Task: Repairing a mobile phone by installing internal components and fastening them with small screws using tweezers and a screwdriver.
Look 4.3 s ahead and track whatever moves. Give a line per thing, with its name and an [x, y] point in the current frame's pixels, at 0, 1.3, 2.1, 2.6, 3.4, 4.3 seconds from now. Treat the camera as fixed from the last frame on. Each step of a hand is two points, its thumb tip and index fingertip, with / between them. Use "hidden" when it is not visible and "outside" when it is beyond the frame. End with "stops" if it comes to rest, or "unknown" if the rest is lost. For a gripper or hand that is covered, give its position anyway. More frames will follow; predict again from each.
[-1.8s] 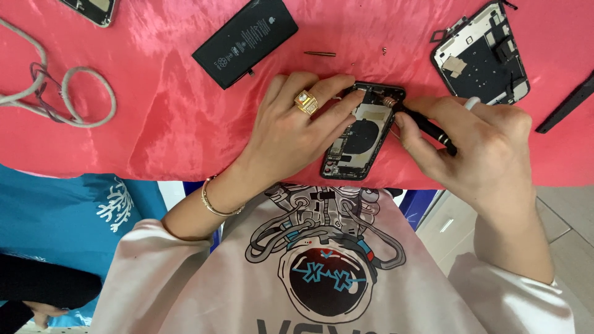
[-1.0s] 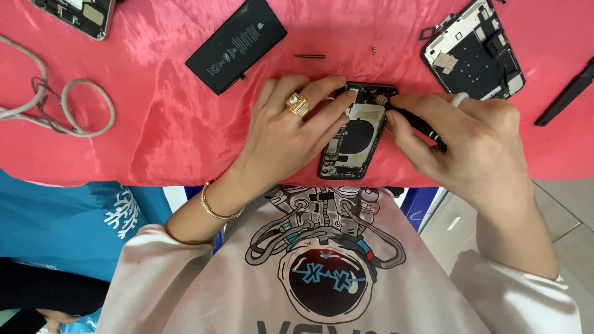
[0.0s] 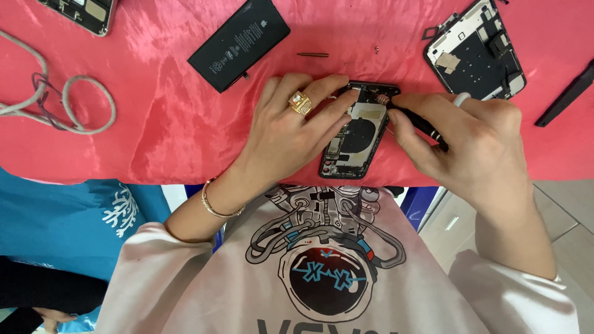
black precision screwdriver: [417, 121] [415, 120] [409, 121] [403, 119] stops
left hand: [349, 107]/[353, 93] [349, 106]/[352, 93] [348, 106]/[351, 93] [347, 105]/[349, 93] [344, 105]/[347, 94] [338, 104]/[339, 94]
right hand: [396, 111]/[404, 105] [396, 111]/[405, 106] [393, 112]/[408, 103] [385, 113]/[399, 97] [379, 117]/[406, 97] [377, 106]/[425, 120]

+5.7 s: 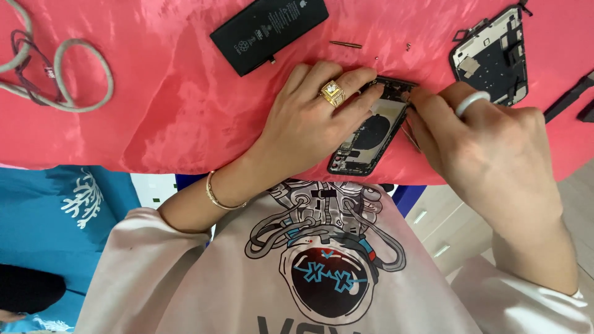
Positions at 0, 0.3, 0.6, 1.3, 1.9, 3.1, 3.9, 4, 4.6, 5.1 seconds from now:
black precision screwdriver: [413, 104] [405, 102] [407, 102] [406, 102] [459, 119] [417, 101] stops
thin metal tweezers: [411, 140] [411, 140] [411, 140] [411, 140] [411, 140] [411, 140] [464, 223] [473, 237] [497, 238] [495, 218]
left hand: [368, 92]/[377, 89] [365, 93]/[375, 86] [366, 95]/[375, 88] [373, 96]/[381, 79] [382, 88]/[385, 73] [410, 106]/[412, 100] [508, 269]/[515, 262] [508, 275]/[515, 268] [515, 271]/[533, 271] [515, 241]/[529, 240]
right hand: [412, 103]/[428, 98] [424, 101]/[431, 121] [423, 105]/[431, 121] [407, 106]/[428, 113] [475, 123]/[483, 105] [428, 134]/[449, 124] [484, 248]/[495, 230] [503, 265]/[518, 264] [549, 272]/[554, 281] [560, 241]/[550, 252]

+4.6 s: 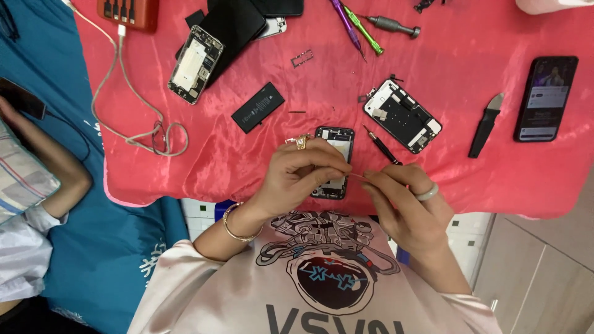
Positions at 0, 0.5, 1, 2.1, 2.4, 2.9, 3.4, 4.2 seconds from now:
thin metal tweezers: [364, 177] [364, 167] [363, 159] [344, 132] [343, 131] [345, 132] [343, 132] [357, 150]
left hand: [342, 171]/[347, 167] [347, 161]/[350, 157] [339, 145]/[343, 137] [318, 132]/[321, 125] [317, 131]/[320, 125] [316, 130]/[319, 125] [315, 135]/[315, 126] [327, 139]/[327, 126]
right hand: [369, 175]/[368, 176] [372, 158]/[370, 166] [357, 153]/[357, 151] [346, 129]/[346, 128] [347, 128]/[345, 127] [348, 129]/[348, 126] [346, 131]/[348, 125] [345, 148]/[345, 145]

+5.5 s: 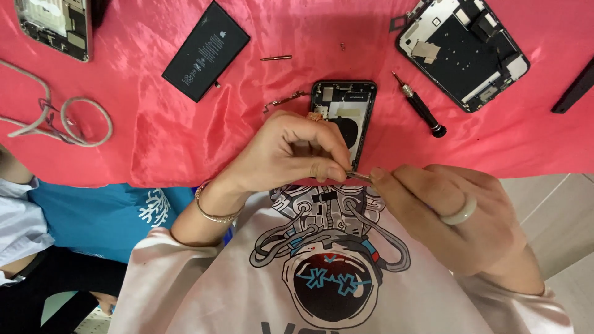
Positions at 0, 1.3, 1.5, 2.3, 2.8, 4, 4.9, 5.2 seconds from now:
thin metal tweezers: [366, 177] [361, 183] [360, 184] [357, 194] [359, 208] [367, 193] [353, 207] [353, 208]
left hand: [344, 175]/[346, 169] [337, 185]/[344, 179] [339, 189]/[344, 184] [334, 202]/[341, 197] [337, 216]/[338, 210] [330, 190]/[336, 182] [329, 208]/[331, 203] [329, 210]/[331, 202]
right hand: [400, 193]/[383, 178] [391, 203]/[375, 189] [391, 203]/[378, 193] [376, 197]/[376, 191] [378, 220]/[374, 212] [385, 207]/[383, 192] [366, 220]/[363, 203] [364, 218]/[364, 203]

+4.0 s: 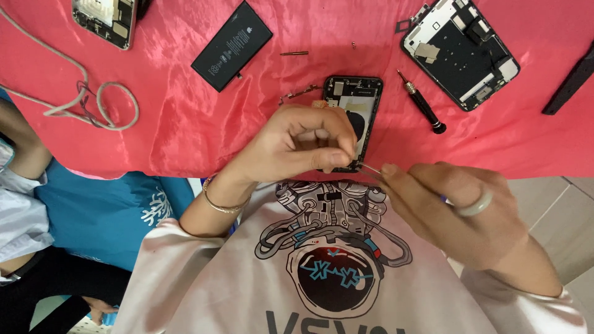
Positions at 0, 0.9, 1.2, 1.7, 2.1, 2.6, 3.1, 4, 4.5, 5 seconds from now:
thin metal tweezers: [376, 172] [365, 180] [365, 181] [396, 126] [381, 99] [380, 100] [379, 101] [386, 128] [392, 127] [392, 127]
left hand: [344, 160]/[350, 154] [342, 178]/[344, 175] [343, 179]/[344, 174] [334, 119]/[339, 117] [325, 98]/[327, 93] [326, 100]/[328, 92] [326, 98]/[328, 92] [328, 99]/[331, 93] [332, 106]/[332, 93] [331, 100]/[327, 93]
right hand: [393, 184]/[391, 166] [376, 190]/[374, 173] [374, 188]/[375, 173] [383, 124]/[387, 116] [375, 91]/[379, 81] [376, 88]/[377, 79] [373, 88]/[377, 79] [380, 117]/[390, 107] [423, 102]/[431, 100] [398, 96]/[407, 88]

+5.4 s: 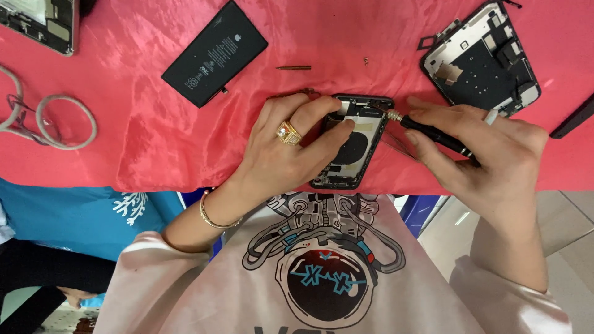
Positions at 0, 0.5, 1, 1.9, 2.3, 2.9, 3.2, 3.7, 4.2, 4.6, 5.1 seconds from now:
black precision screwdriver: [431, 133] [427, 131] [429, 133] [424, 139] [420, 141] [418, 143] [415, 144] stops
left hand: [340, 122]/[348, 123] [338, 120]/[348, 123] [340, 121]/[347, 123] [342, 119]/[355, 117] [338, 115]/[358, 115] [336, 119]/[359, 116] [335, 120]/[357, 117] [334, 117]/[356, 116] [336, 118]/[356, 117] [334, 120]/[360, 115] [333, 121]/[363, 115]
right hand: [409, 127]/[417, 120] [408, 124]/[412, 119] [412, 124]/[416, 118] [406, 129]/[411, 120] [404, 130]/[407, 124] [400, 131]/[404, 126] [398, 134]/[405, 125] [396, 132]/[405, 126] [396, 133]/[401, 126] [398, 133]/[405, 129] [394, 135]/[408, 130]

